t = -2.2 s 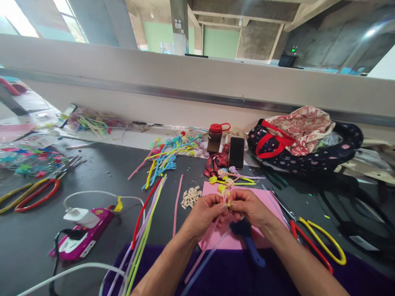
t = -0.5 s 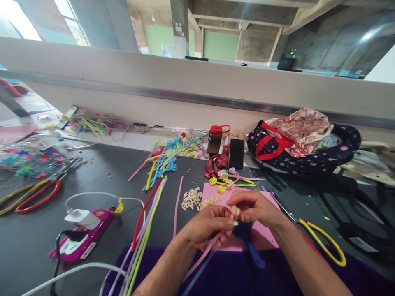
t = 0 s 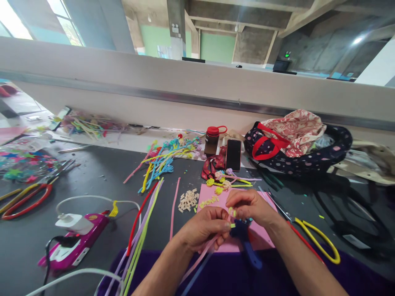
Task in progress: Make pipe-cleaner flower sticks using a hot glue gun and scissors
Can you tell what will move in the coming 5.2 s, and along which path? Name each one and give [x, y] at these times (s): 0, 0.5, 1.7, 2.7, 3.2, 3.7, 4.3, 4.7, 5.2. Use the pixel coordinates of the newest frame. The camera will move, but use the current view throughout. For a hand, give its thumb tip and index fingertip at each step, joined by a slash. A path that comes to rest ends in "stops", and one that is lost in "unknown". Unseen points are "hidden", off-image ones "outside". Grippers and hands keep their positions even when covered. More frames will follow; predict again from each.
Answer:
pink pipe-cleaner flower stick: [212, 242] [212, 241] [210, 237] [209, 229] [215, 228] stops
left hand: [234, 227]/[229, 226] [235, 227]/[228, 225] [232, 219]/[226, 220] [227, 209]/[222, 213] [226, 214]/[227, 221] stops
right hand: [234, 216]/[228, 207] [236, 214]/[227, 208] [238, 192]/[228, 191] [238, 205]/[238, 209] [239, 205]/[240, 211] [236, 207]/[236, 211] [236, 207]/[234, 211] [237, 207]/[234, 211] [237, 206]/[233, 208]

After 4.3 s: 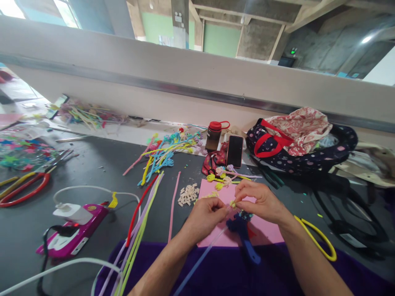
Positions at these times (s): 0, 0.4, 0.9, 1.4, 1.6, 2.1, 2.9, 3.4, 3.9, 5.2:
pink pipe-cleaner flower stick: [214, 224] [214, 223] [214, 222] [215, 223] [217, 222] [218, 220] [211, 221] [201, 226] [191, 216] [205, 224]
left hand: [229, 210]/[226, 218] [229, 209]/[227, 217] [228, 209]/[228, 216] [230, 208]/[227, 216] [230, 208]/[230, 219] [229, 205]/[228, 216] [220, 197]/[218, 211] [212, 192]/[209, 205] [207, 192]/[206, 199] [224, 195]/[222, 200]
right hand: [238, 203]/[236, 207] [238, 203]/[235, 206] [239, 202]/[234, 203] [237, 212]/[229, 189] [234, 213]/[229, 192] [235, 209]/[231, 196] [237, 204]/[232, 193] [233, 201]/[227, 195] [241, 195]/[238, 199] [232, 199]/[231, 198]

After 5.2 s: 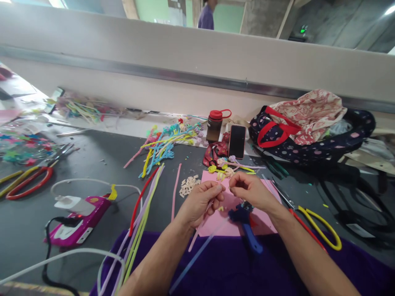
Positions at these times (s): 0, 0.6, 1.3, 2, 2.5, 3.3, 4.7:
pink pipe-cleaner flower stick: [204, 215] [204, 215] [204, 212] [204, 211] [205, 211] [205, 209] [198, 210]
left hand: [224, 186]/[222, 191] [224, 188]/[221, 194] [227, 194]/[221, 195] [229, 197]/[224, 199] [229, 202]/[226, 204] [229, 199]/[225, 201] [218, 190]/[223, 199]
right hand: [233, 190]/[231, 190] [230, 190]/[231, 187] [230, 193]/[229, 195] [230, 197]/[231, 199] [231, 201]/[232, 202] [229, 197]/[231, 200] [235, 193]/[232, 196]

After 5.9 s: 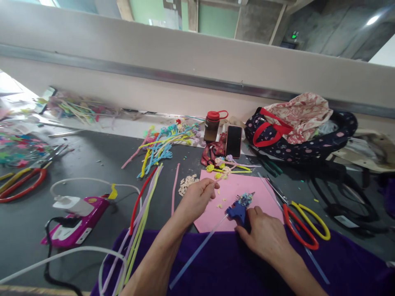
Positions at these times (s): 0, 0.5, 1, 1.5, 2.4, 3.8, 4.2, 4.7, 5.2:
pink pipe-cleaner flower stick: [197, 207] [198, 202] [205, 214] [207, 218] [208, 210] [220, 218] [220, 213] stops
blue hot glue gun: [239, 212] [271, 208] [274, 213] [277, 216] [287, 220] [285, 216] [286, 215] [282, 216] [279, 215]
left hand: [216, 185]/[220, 191] [215, 182]/[216, 179] [222, 186]/[225, 191] [223, 190]/[229, 196] [225, 188]/[221, 194] [232, 191]/[231, 196] stops
right hand: [240, 224]/[249, 221] [274, 213]/[258, 203] [274, 219]/[255, 213] [281, 227]/[253, 221] [290, 232]/[258, 225] [286, 226]/[256, 220] [284, 228]/[261, 221] [280, 226]/[262, 229] [277, 225]/[259, 230]

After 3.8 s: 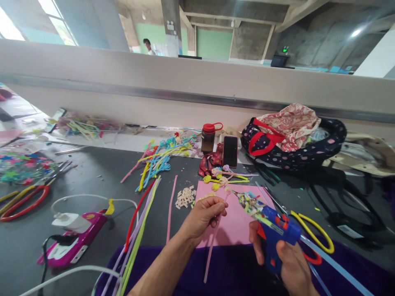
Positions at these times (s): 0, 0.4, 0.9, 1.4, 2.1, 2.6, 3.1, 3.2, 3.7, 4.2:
pink pipe-cleaner flower stick: [215, 232] [215, 227] [215, 226] [214, 227] [214, 227] [214, 227] [213, 227] [214, 227] [213, 227] [197, 213]
blue hot glue gun: [273, 228] [273, 227] [271, 227] [270, 227] [269, 228] [270, 226] [270, 228] [268, 228] [261, 230] [251, 218]
left hand: [226, 202]/[226, 208] [225, 202]/[226, 206] [226, 202]/[225, 208] [226, 202]/[225, 209] [226, 203]/[225, 207] [225, 204]/[225, 208] [225, 204]/[225, 207] [225, 204]/[225, 207] [225, 204]/[224, 208] [204, 189]/[204, 191]
right hand: [278, 238]/[251, 232] [278, 241]/[255, 234] [274, 238]/[257, 243] [271, 238]/[255, 244] [269, 242]/[256, 252] [271, 239]/[259, 252] [270, 240]/[257, 252] [268, 240]/[256, 251] [265, 245]/[254, 250] [246, 226]/[253, 229]

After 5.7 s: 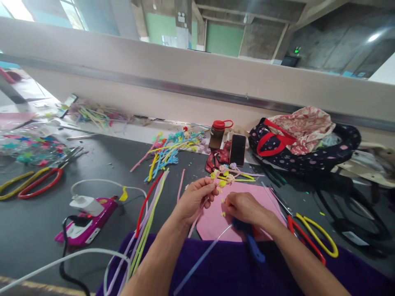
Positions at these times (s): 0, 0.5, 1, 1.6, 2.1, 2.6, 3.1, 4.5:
pink pipe-cleaner flower stick: [201, 207] [214, 214] [218, 223] stops
small yellow pipe-cleaner petal: hidden [247, 196] [257, 195] [250, 194] [249, 195] [248, 196] hidden hidden
left hand: [217, 185]/[215, 188] [227, 194]/[226, 198] [236, 203]/[236, 209] [234, 202]/[235, 210] [234, 204]/[236, 211] stops
right hand: [231, 206]/[230, 209] [248, 197]/[249, 200] [262, 195]/[261, 197] [256, 195]/[253, 198] [256, 197]/[253, 200] [254, 197]/[250, 202] [252, 199]/[248, 202] [252, 198]/[245, 201]

